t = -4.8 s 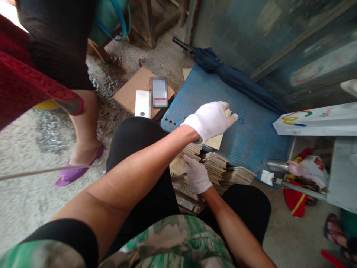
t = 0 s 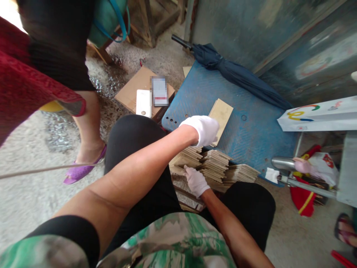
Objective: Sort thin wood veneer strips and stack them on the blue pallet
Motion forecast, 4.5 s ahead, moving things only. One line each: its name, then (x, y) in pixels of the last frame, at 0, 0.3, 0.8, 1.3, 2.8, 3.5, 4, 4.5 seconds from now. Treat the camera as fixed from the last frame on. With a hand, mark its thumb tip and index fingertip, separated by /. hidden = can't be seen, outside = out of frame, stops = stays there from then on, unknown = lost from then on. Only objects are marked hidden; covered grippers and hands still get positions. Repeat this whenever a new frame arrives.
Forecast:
thin wood veneer strip: (219, 120) (219, 120) (216, 116) (216, 111) (240, 205) (237, 180) (228, 198) (176, 182)
left hand: (218, 140)/(211, 134) (213, 131)/(205, 128) (210, 121)/(203, 118) (213, 121)/(204, 119) (215, 131)/(209, 137) (231, 150)/(223, 153) (226, 160)/(222, 160) (223, 154)/(219, 143)
right hand: (185, 172)/(185, 167) (200, 159)/(199, 155) (200, 132)/(224, 132) (200, 132)/(224, 132) (207, 176)/(220, 163) (266, 157)/(257, 159) (251, 168)/(247, 175) (195, 175)/(192, 173)

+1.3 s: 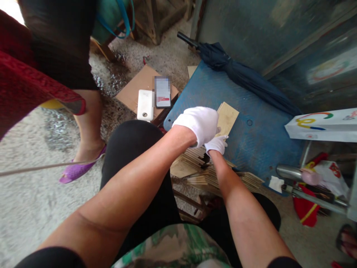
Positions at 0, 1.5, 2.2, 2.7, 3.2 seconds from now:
thin wood veneer strip: (225, 121) hidden (259, 230) hidden (180, 223)
left hand: (221, 131)/(210, 126) (221, 140)/(214, 145) (239, 163)/(229, 165) (232, 174)/(227, 172) (230, 168)/(225, 154)
right hand: (203, 137)/(229, 137) (211, 189)/(224, 172) (279, 175)/(266, 174) (260, 185)/(254, 190) (196, 183)/(193, 180)

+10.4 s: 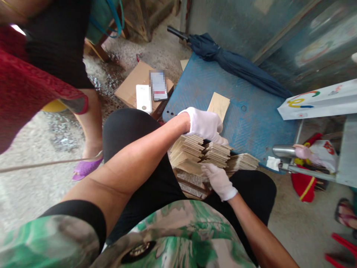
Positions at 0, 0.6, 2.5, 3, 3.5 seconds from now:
thin wood veneer strip: (218, 109) (218, 109) (217, 105) (217, 111) (221, 122)
right hand: (203, 168)/(200, 166) (190, 169)/(187, 167) (200, 126)/(222, 122) (213, 128)/(220, 126) (215, 141)/(221, 137)

